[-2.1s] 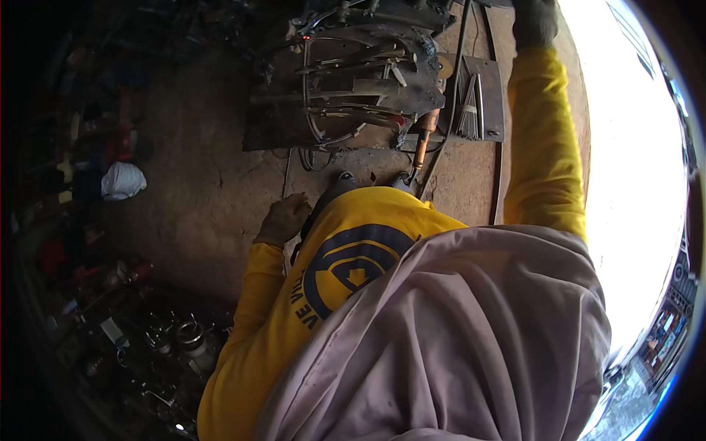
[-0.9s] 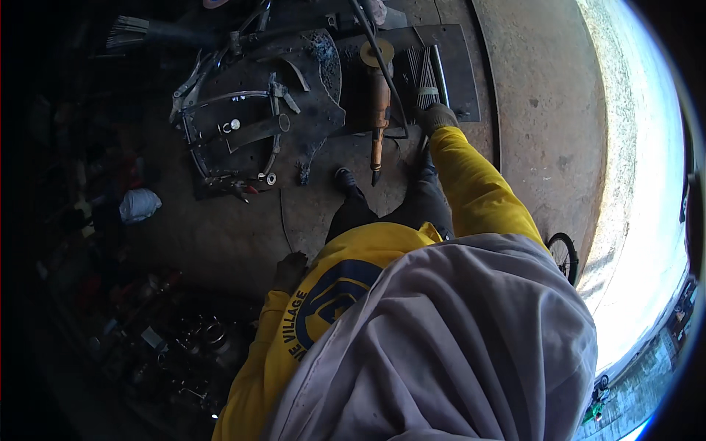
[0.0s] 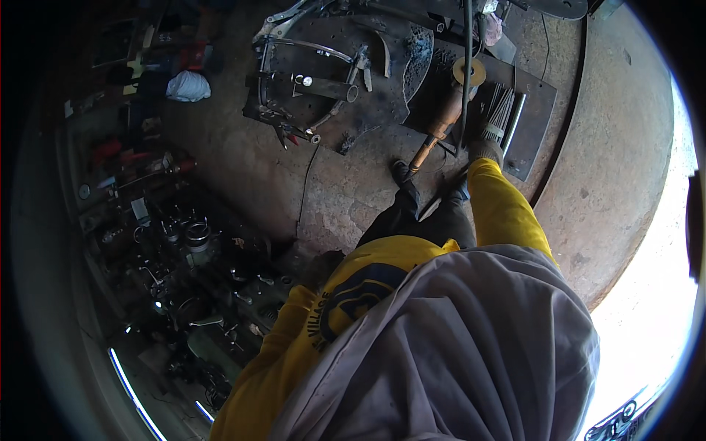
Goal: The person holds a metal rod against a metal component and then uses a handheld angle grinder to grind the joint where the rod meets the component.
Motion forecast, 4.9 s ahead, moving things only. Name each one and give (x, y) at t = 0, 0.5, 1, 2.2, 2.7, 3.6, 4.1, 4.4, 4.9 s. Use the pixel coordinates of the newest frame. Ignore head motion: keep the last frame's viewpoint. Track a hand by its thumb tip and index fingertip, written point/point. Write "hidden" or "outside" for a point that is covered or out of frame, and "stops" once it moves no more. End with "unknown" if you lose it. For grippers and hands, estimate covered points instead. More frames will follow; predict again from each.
thin steel rod: hidden hidden hidden hidden hidden (425, 155) (397, 170) (398, 171) (424, 124)
short silver metal pipe: (513, 123) (513, 123) (513, 123) (513, 123) (513, 123) (513, 123) (513, 123) (510, 123) (538, 148)
left hand: (342, 269)/(342, 261) (343, 259)/(341, 253) (340, 254)/(338, 248) (341, 256)/(340, 250) (344, 258)/(343, 252) (424, 193)/(426, 188) (410, 181)/(413, 182) (411, 182)/(414, 181) (434, 135)/(441, 137)
right hand: (474, 140)/(481, 148) (475, 142)/(482, 147) (471, 142)/(479, 147) (451, 129)/(459, 136) (452, 132)/(463, 141) (445, 207)/(449, 205) (501, 140)/(512, 144) (495, 137)/(508, 144) (518, 173)/(516, 169)

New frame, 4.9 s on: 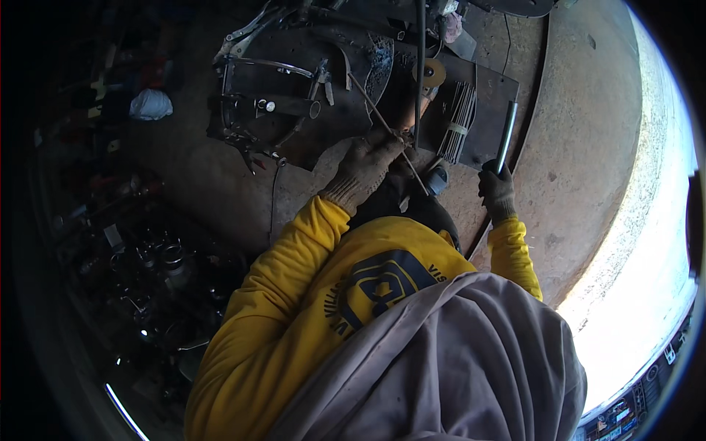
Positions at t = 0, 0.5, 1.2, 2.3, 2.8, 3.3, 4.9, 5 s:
thin steel rod: (389, 132) (398, 95) (403, 84) hidden hidden hidden hidden hidden
short silver metal pipe: (505, 143) (475, 119) (451, 56) (467, 49) (449, 43) (455, 45) (435, 50) (437, 49)
left hand: (401, 142)/(408, 143) (411, 99)/(426, 110) (394, 83)/(400, 63) (388, 72)/(394, 60) (384, 68)/(391, 55) stops
right hand: (486, 168)/(484, 164) (446, 150)/(443, 147) (437, 101)/(434, 105) (440, 89)/(432, 90) (438, 90)/(432, 97) (442, 92)/(442, 96) (435, 92)/(434, 96) (435, 92)/(434, 97)

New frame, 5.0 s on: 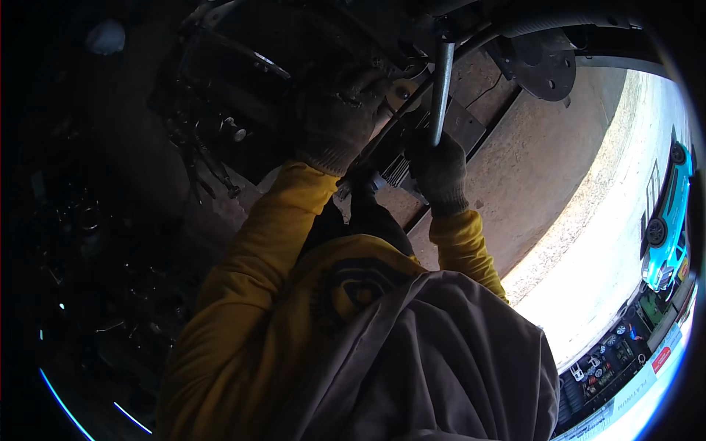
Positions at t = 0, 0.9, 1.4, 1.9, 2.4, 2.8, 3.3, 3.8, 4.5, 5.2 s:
short silver metal pipe: (441, 99) (446, 104) (429, 91) (453, 100) (462, 106) (464, 108) (461, 115) (460, 115) (454, 121) (428, 154)
left hand: (371, 96)/(384, 83) (375, 96)/(386, 86) (371, 86)/(379, 77) (385, 93)/(386, 77) (389, 90)/(386, 75) (388, 91)/(391, 77) (387, 88)/(387, 78) (385, 88)/(385, 79) (385, 93)/(388, 84) (370, 86)/(383, 80)
right hand: (413, 134)/(408, 134) (410, 135)/(406, 139) (403, 124)/(401, 129) (416, 131)/(414, 134) (423, 138)/(420, 140) (424, 139)/(423, 141) (431, 144)/(427, 141) (427, 145)/(425, 137) (446, 154)/(443, 143) (439, 188)/(444, 167)

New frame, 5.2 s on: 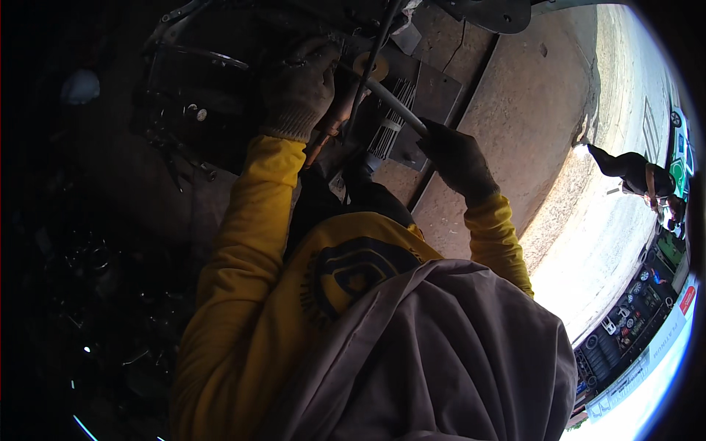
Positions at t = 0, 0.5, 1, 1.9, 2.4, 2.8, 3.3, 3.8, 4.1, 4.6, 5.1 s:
thin steel rod: (342, 65) (313, 43) (304, 45) (306, 64) (303, 63) hidden hidden hidden hidden hidden hidden
short silver metal pipe: (400, 111) (369, 92) (347, 108) (307, 124) (303, 126) (286, 126) (286, 126) (286, 127) (287, 128) (285, 128) (281, 127)
left hand: (327, 60)/(337, 51) (288, 19)/outside (278, 45)/(314, 36) (296, 62)/(316, 67) (298, 58)/(316, 66) (303, 55)/(318, 60) (302, 57)/(311, 57) (303, 58)/(313, 59) (305, 59)/(316, 62) (309, 61)/(321, 64) (311, 62)/(322, 67)
right hand: (420, 143)/(419, 121) (389, 134)/(385, 124) (358, 147)/(361, 128) (301, 166)/(317, 142) (298, 165)/(313, 141) (271, 164)/(293, 142) (269, 164)/(291, 142) (273, 165)/(293, 143) (273, 165)/(294, 145) (267, 164)/(294, 145) (252, 163)/(286, 142)

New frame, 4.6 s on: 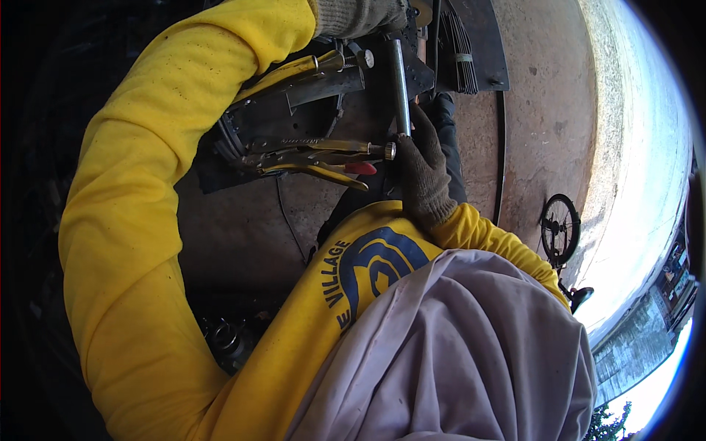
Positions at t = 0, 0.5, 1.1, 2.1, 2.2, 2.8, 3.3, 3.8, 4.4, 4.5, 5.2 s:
thin steel rod: hidden hidden hidden (390, 32) (390, 31) (400, 45) outside (358, 149) (281, 246) (238, 250) (216, 220)
short silver metal pipe: (400, 89) (396, 90) (393, 92) (461, 143) (502, 137) (475, 41) (465, 31) (476, 38) (503, 58) hidden hidden
left hand: (371, 22)/(381, 22) (374, 22)/(384, 24) (374, 23)/(384, 26) (360, 19)/(375, 16) (374, 21)/(390, 15) (387, 45)/(399, 45) outside (344, 129)/(328, 116) (307, 251)/(289, 235) (247, 251)/(235, 235) (199, 213)/(204, 201)
right hand: (401, 136)/(409, 109) (384, 143)/(398, 110) (381, 136)/(389, 111) (469, 179)/(461, 162) (500, 168)/(492, 154) (480, 62)/(482, 51) (466, 47)/(469, 46) (481, 63)/(486, 53) (401, 69)/(389, 43) (374, 68)/(366, 45) (366, 58)/(359, 39)

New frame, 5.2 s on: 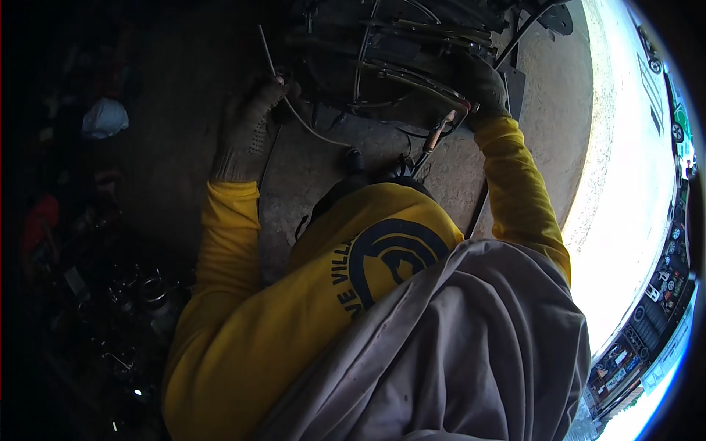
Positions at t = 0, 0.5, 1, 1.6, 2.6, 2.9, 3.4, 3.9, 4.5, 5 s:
thin steel rod: (287, 99) (286, 76) (308, 65) (301, 65) (311, 59) (319, 57) (332, 53) (333, 54) (325, 57) (322, 56)
small white chalk piece: hidden hidden (453, 147) (344, 122) (352, 117) (356, 116) (359, 119) (362, 121) (350, 122) (353, 122)
left hand: (281, 80)/(287, 78) (274, 53)/(280, 51) (302, 57)/(308, 52) (295, 50)/(302, 43) (307, 73)/(324, 64) (315, 63)/(321, 61) (335, 66)/(333, 66) (338, 63)/(335, 60) (313, 69)/(332, 52) (305, 66)/(330, 53)
right hand: (443, 70)/(442, 57) (439, 64)/(448, 57) (433, 150)/(444, 142) (332, 108)/(320, 118) (341, 100)/(333, 105) (344, 105)/(336, 110) (353, 105)/(344, 121) (353, 108)/(346, 117) (315, 119)/(326, 108) (312, 122)/(328, 107)

